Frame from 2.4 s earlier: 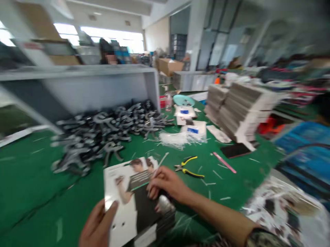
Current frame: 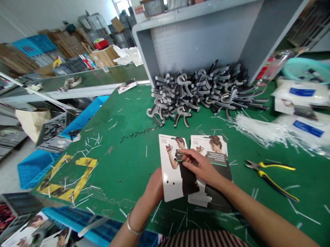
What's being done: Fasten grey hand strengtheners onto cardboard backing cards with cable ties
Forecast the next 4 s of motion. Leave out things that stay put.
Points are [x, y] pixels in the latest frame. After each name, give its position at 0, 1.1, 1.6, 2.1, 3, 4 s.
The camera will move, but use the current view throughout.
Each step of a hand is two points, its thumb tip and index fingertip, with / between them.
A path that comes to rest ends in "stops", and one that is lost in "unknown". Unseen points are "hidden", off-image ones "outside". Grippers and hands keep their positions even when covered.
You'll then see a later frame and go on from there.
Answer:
printed cardboard backing card: [177, 167] [188, 175] [185, 175] [182, 174] [183, 173] [198, 168]
white cable tie: [188, 155] [204, 164] [194, 170] [187, 172] [189, 173] [198, 177]
left hand: [175, 168]/[173, 157] [188, 184]/[188, 178] unknown
right hand: [185, 163]/[180, 153] [196, 167]/[194, 168] [193, 173]/[191, 174] [191, 173]/[186, 173] [188, 175]/[186, 175] [247, 137]/[249, 141]

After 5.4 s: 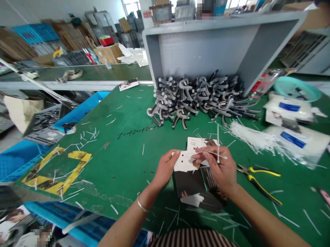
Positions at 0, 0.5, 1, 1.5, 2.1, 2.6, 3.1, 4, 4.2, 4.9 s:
printed cardboard backing card: [193, 175] [196, 179] [202, 181] [197, 185] [197, 188] [193, 171] [200, 170] [202, 177] [201, 171] [201, 171]
grey hand strengthener: [180, 118] [180, 118] [180, 118] [180, 118] [180, 118] [180, 118] [180, 117] [204, 174] [201, 169] [202, 167]
white cable tie: hidden hidden hidden hidden hidden hidden [204, 175] hidden hidden [199, 161]
white cable tie: [210, 154] [186, 152] [195, 153] [189, 156] [184, 168] [175, 183] [207, 186] hidden hidden hidden
left hand: [180, 152]/[183, 156] [183, 151]/[187, 156] [178, 170]/[179, 173] [179, 167]/[185, 164] [180, 175]/[176, 156] [174, 158]/[176, 165] [184, 175]/[184, 174] [190, 164]/[193, 158] [196, 154]/[200, 153] [201, 159]/[204, 159]
right hand: [206, 154]/[205, 152] [188, 158]/[187, 157] [192, 155]/[192, 156] [188, 157]/[188, 158] [185, 172]/[185, 169] [200, 139]/[197, 140] [172, 118]/[176, 118] [219, 176]/[216, 170] [202, 176]/[202, 177] [200, 166]/[202, 170]

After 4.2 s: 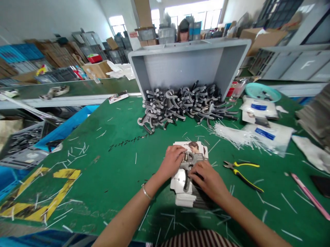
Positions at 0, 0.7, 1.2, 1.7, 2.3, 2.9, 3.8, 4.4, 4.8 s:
grey hand strengthener: [191, 169] [192, 166] [191, 166] [191, 166] [191, 166] [191, 166] [190, 166] [191, 163] [189, 163]
white cable tie: hidden [188, 162] [188, 162] [188, 161] [188, 162] [188, 162] [188, 160] [183, 169] [185, 165]
left hand: [184, 155]/[188, 154] [190, 159]/[192, 160] [189, 160]/[191, 160] [189, 160]/[191, 161] [189, 160]/[191, 160] [188, 159]/[190, 160] [192, 160]/[191, 163] [191, 166]/[191, 168] [194, 181]/[194, 181]
right hand: [191, 175]/[191, 176] [189, 166]/[191, 170] [189, 166]/[190, 169] [189, 164]/[190, 167] [189, 165]/[191, 169] [188, 166]/[189, 168] [189, 164]/[190, 166] [191, 163]/[189, 156] [191, 162]/[189, 157]

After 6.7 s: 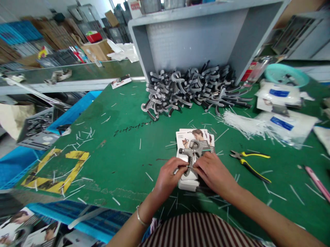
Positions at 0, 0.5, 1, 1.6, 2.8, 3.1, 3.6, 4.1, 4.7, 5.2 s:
printed cardboard backing card: [194, 158] [194, 158] [194, 158] [194, 158] [194, 158] [202, 157] [195, 157] [190, 154] [190, 155] [186, 140]
grey hand strengthener: [192, 154] [191, 154] [191, 154] [190, 153] [198, 154] [204, 159] [192, 154] [189, 155] [190, 155] [183, 141]
yellow and black cutting pliers: [247, 161] [247, 161] [247, 161] [247, 161] [247, 161] [246, 159] [239, 178] [215, 182] [206, 173] [196, 190]
left hand: [186, 168]/[189, 166] [184, 167]/[185, 165] [185, 167]/[186, 165] [186, 169]/[188, 164] [182, 172]/[185, 166] [196, 169]/[183, 146] [186, 157]/[180, 151] [185, 161]/[179, 148] [185, 159]/[180, 149] [177, 149]/[177, 144]
right hand: [193, 167]/[196, 171] [192, 168]/[196, 171] [192, 167]/[196, 171] [190, 167]/[193, 170] [208, 173]/[205, 173] [249, 169]/[249, 152] [244, 184]/[231, 180] [218, 186]/[207, 185] [206, 181]/[207, 183] [200, 197]/[182, 198]

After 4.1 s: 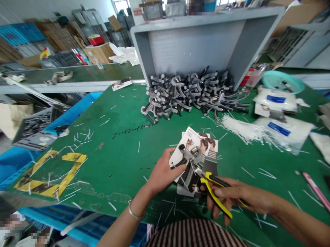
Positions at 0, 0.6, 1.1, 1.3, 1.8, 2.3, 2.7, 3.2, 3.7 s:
printed cardboard backing card: [189, 159] [189, 159] [185, 145] [184, 146] [176, 145] [104, 166] stops
grey hand strengthener: [188, 159] [189, 160] [182, 145] [182, 146] [173, 146] [100, 167] stops
yellow and black cutting pliers: [214, 188] [205, 178] [194, 197] [193, 193] [190, 193] [245, 171] stops
printed cardboard backing card: [202, 163] [202, 163] [202, 163] [202, 163] [202, 163] [202, 163] [202, 163] [199, 159] [178, 164]
white cable tie: hidden hidden hidden hidden hidden hidden [219, 175] [207, 157] [217, 146]
left hand: [184, 166]/[178, 152] [183, 164]/[179, 153] [176, 153]/[176, 149] [176, 155]/[177, 150] [166, 154]/[164, 150] [132, 157]/[134, 149] [179, 149]/[182, 152] [189, 158]/[183, 148] [169, 161]/[169, 157]
right hand: [217, 192]/[205, 191] [205, 186]/[206, 189] [199, 203]/[180, 204] [198, 198]/[183, 201] [185, 201]/[183, 206] [242, 178]/[249, 172] [220, 165]/[214, 166] [205, 163]/[203, 169] [204, 151]/[203, 153]

